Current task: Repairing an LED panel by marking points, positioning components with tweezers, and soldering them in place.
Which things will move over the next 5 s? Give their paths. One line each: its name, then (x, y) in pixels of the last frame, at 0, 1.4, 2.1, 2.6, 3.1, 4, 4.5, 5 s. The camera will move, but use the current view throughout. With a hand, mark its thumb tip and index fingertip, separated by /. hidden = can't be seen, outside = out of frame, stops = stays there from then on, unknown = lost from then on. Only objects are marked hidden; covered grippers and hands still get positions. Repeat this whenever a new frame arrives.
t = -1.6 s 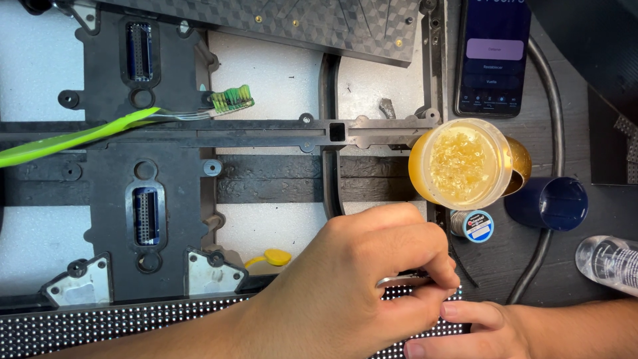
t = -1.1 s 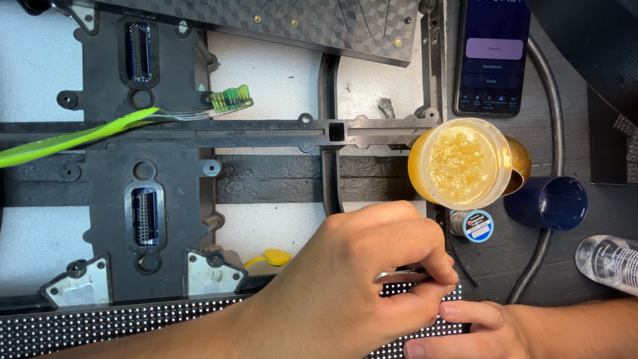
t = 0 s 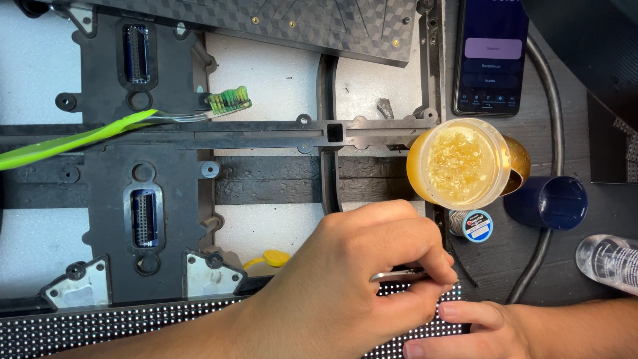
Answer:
left hand: (438, 279)/(436, 283) (436, 283)/(442, 287) (437, 284)/(444, 292) (433, 278)/(442, 288) (434, 286)/(443, 291) (431, 281)/(448, 290) stops

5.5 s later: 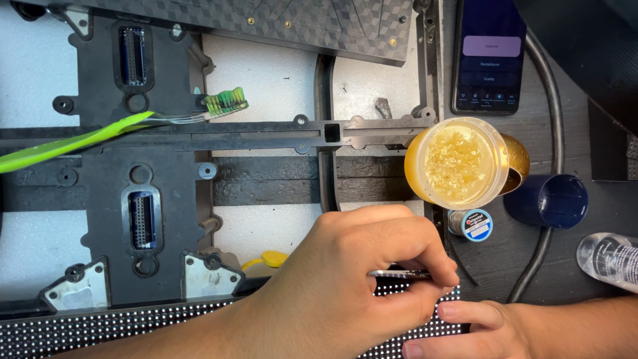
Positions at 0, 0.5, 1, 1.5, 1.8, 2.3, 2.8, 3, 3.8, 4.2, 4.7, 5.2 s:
black metal tweezers: (406, 274) (407, 274) (414, 270) (473, 290) outside hidden hidden hidden (539, 259) (528, 259) (532, 254) (533, 241)
left hand: (431, 279)/(444, 284) (433, 279)/(446, 284) (453, 277)/(453, 278) (526, 305)/(517, 281) outside/(603, 349) outside outside outside (561, 274)/(562, 265) (545, 272)/(555, 270) (548, 265)/(554, 266) (540, 268)/(562, 242)
right hand: outside outside outside outside outside/(563, 356) outside outside outside outside outside/(438, 356) outside/(421, 356) outside

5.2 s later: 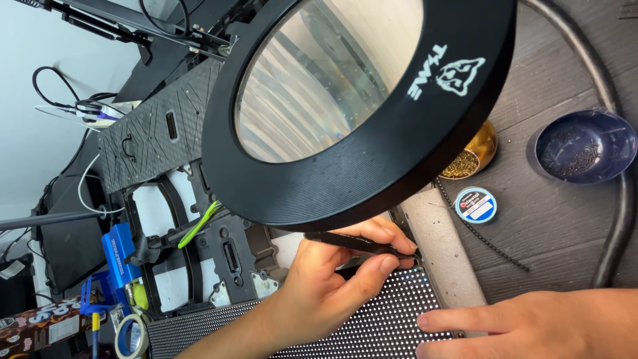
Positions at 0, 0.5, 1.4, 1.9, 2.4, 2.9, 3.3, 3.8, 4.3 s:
left hand: (387, 264)/(389, 240) (390, 263)/(391, 243) (400, 264)/(405, 254) stops
right hand: outside outside/(459, 357) outside outside outside outside outside outside outside

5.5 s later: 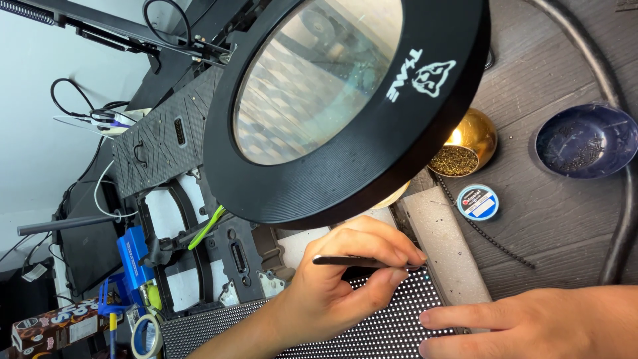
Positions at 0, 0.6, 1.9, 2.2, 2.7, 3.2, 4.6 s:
black metal tweezers: (367, 262) (362, 262) (320, 345) (310, 337) (294, 324) (280, 313) (301, 301)
left hand: (401, 274)/(400, 261) (400, 274)/(397, 262) outside/(348, 350) unknown

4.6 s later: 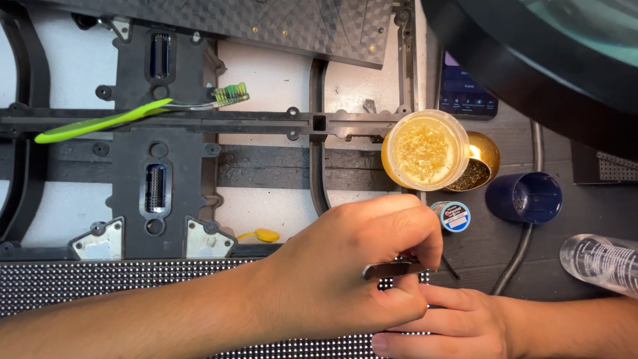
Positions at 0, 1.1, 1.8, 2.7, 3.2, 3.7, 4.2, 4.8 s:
black metal tweezers: (399, 268) (386, 273) (386, 274) (388, 279) stops
left hand: (398, 276)/(421, 271) (393, 285)/(407, 269) (391, 287)/(405, 272) (396, 286)/(402, 276) (397, 287)/(403, 276) (394, 288)/(400, 277) (394, 288)/(400, 277) (400, 290)/(405, 278)
right hand: outside/(394, 346) (416, 354)/(385, 341) (414, 354)/(381, 341) (413, 350)/(383, 343) (412, 349)/(383, 342) (411, 350)/(381, 342) (413, 348)/(383, 343) (417, 351)/(382, 344)

